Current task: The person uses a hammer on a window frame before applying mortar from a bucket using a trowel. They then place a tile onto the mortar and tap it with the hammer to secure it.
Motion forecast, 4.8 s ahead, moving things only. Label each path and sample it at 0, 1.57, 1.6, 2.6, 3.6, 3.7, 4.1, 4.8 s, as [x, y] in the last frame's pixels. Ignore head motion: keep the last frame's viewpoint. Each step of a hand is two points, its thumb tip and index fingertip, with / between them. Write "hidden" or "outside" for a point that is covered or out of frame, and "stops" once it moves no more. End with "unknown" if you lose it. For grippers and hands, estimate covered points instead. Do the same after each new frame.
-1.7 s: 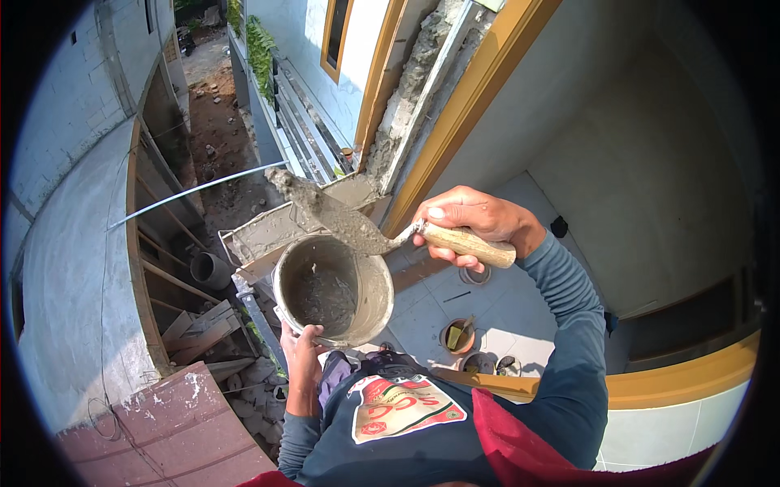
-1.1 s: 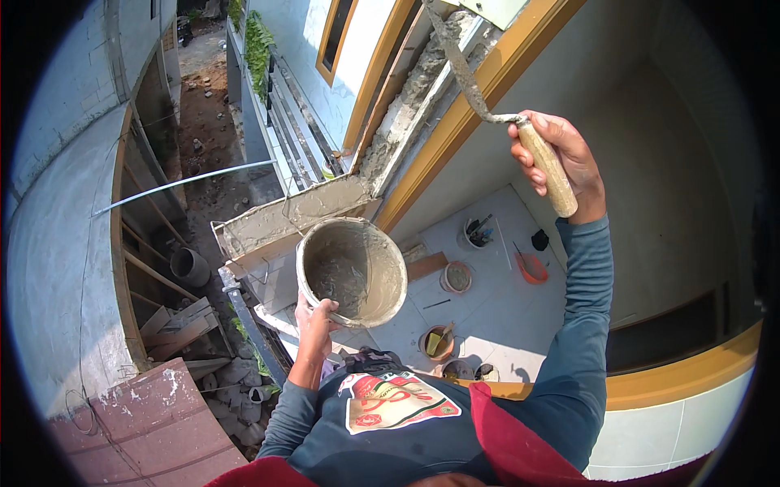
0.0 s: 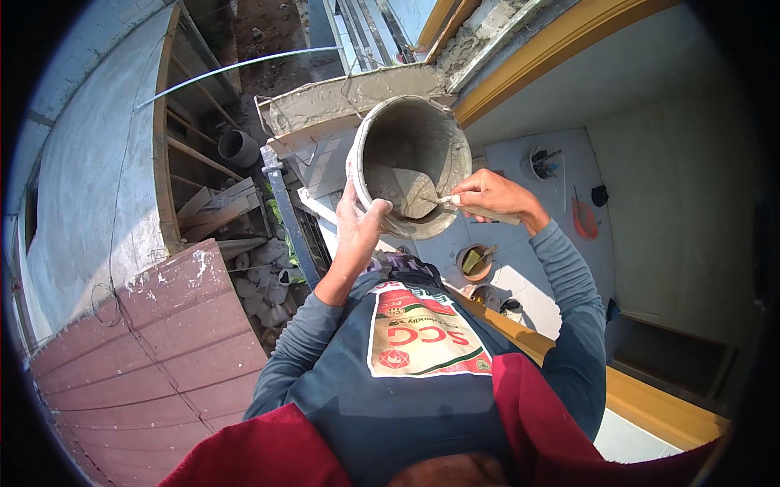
gray mortar bucket: [409, 167] [414, 151] [415, 153] [394, 180] [384, 189] stops
wooden-handled trowel: [439, 201] [463, 145] [462, 145] [481, 73] [565, 48] [542, 55] [500, 48] [497, 66]
left hand: [384, 204]/[368, 173] [387, 181]/[376, 153] [389, 183]/[378, 154] [368, 206]/[359, 182] [359, 220]/[348, 194] stops
right hand: [457, 206]/[454, 209] [490, 160]/[495, 154] [486, 168]/[493, 158] [485, 62]/[477, 79] [596, 65]/[565, 61] [577, 65]/[544, 65] [510, 39]/[498, 52] [536, 72]/[512, 82]

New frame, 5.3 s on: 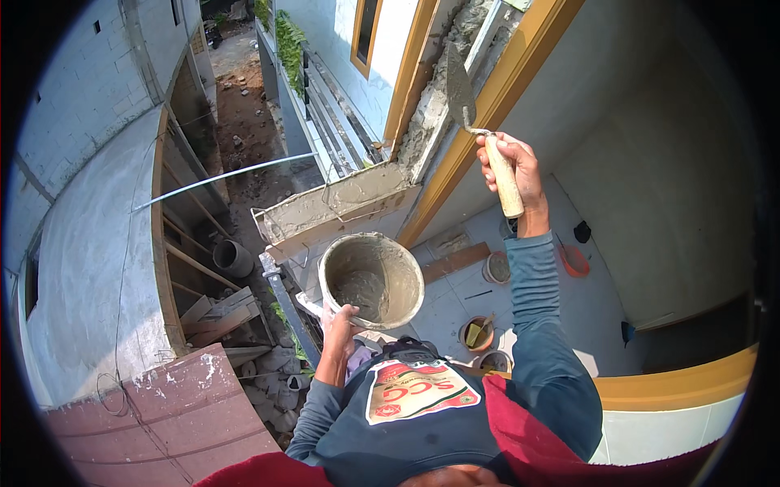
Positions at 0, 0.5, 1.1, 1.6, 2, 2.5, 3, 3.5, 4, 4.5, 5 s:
gray mortar bucket: [372, 281] [371, 278] [374, 280] [374, 282] [374, 282] [375, 283] [377, 284] [405, 280] [453, 272] [491, 274] [501, 287]
wooden-handled trowel: [478, 131] [439, 99] [432, 108] [437, 108] [426, 109] [425, 126] [444, 170] [461, 261] [500, 264] [537, 286] [534, 314]
left hand: [352, 310]/[340, 290] [351, 304]/[339, 285] [354, 307]/[341, 287] [355, 307]/[342, 288] [356, 307]/[345, 290] [355, 309]/[343, 288] [358, 309]/[347, 290] [381, 303]/[370, 281] [426, 279]/[418, 259] [416, 108]/[405, 83] [422, 118]/[434, 101]
right hand: [501, 139]/[483, 141] [418, 108]/[435, 110] [411, 116]/[429, 121] [415, 110]/[432, 116] [405, 114]/[423, 120] [405, 133]/[422, 137] [430, 193]/[442, 191] [463, 291]/[469, 282] [489, 283]/[486, 271] [518, 297]/[520, 289] [516, 310]/[521, 305]

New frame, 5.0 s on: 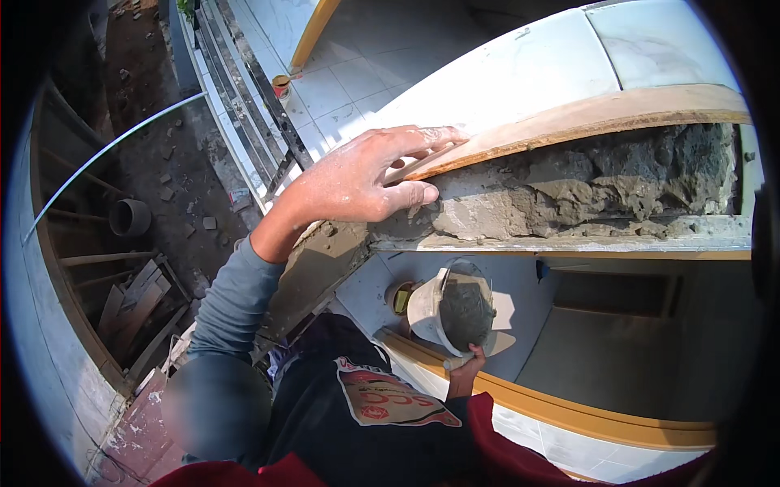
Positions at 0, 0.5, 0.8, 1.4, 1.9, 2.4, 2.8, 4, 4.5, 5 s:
gray mortar bucket: [453, 312] [451, 310] [451, 316] [444, 313] [441, 309] [437, 308] [427, 308] [369, 280] stops
wooden-handled trowel: [487, 348] [484, 352] [484, 357] [473, 358] [467, 355] [459, 347] [448, 344] [376, 300] [367, 296] [367, 296]
left hand: [430, 195]/[451, 137] [419, 178]/[473, 109] [420, 183]/[471, 119] [459, 150]/[498, 144] [466, 153]/[482, 146] [435, 325]/[467, 318] [433, 338]/[460, 319] [336, 288]/[332, 278] [306, 298]/[298, 300] [307, 353]/[302, 346]
right hand: [471, 345]/[473, 331] [465, 348]/[470, 338] [465, 352]/[469, 339] [456, 352]/[461, 340] [450, 349]/[456, 340] [442, 344]/[446, 334] [429, 347]/[433, 334] [364, 313]/[366, 314] [408, 328]/[407, 331] [412, 345]/[413, 344]

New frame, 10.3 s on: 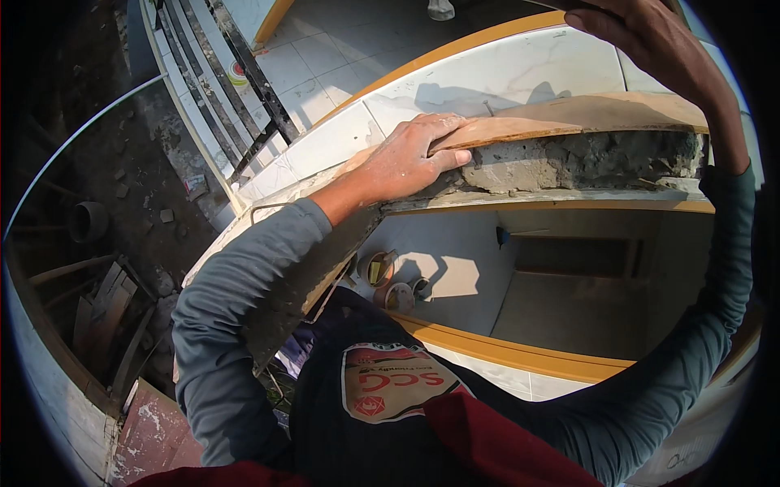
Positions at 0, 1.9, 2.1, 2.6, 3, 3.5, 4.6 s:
claw hammer: [445, 9] [686, 370] [646, 372] [620, 331] [594, 303] [448, 282] [383, 311]
right hand: [566, 16]/outside [685, 370]/[705, 363] [637, 370]/[650, 366] [609, 336]/[618, 335] [587, 308]/[594, 306] [450, 284]/[442, 289] [391, 312]/[389, 312]

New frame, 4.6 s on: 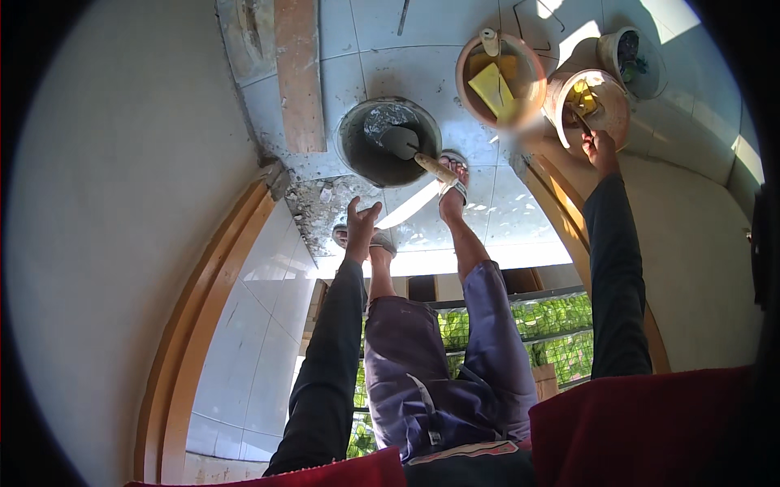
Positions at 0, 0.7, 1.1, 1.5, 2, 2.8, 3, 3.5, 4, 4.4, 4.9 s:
gray mortar bucket: [388, 142] [376, 168] [312, 328] [261, 459] outside outside outside outside [273, 486] [271, 476] [268, 480]
wooden-handled trowel: [417, 156] [396, 175] [338, 301] [265, 459] outside outside outside hidden outside outside outside
claw hammer: [583, 123] [575, 143] [575, 143] hidden hidden hidden hidden hidden hidden hidden hidden
left hand: [384, 202]/[364, 196] [369, 206]/[361, 195] [331, 341]/[312, 323] [290, 458]/[271, 439] outside/[301, 484] outside/[303, 486] outside outside/[300, 482] [302, 485]/[285, 475] [303, 481]/[292, 467] [307, 486]/[289, 462]
right hand: [596, 128]/[594, 129] [424, 190]/[425, 173] [377, 315]/[375, 304] [295, 457]/[298, 448] outside outside outside unknown

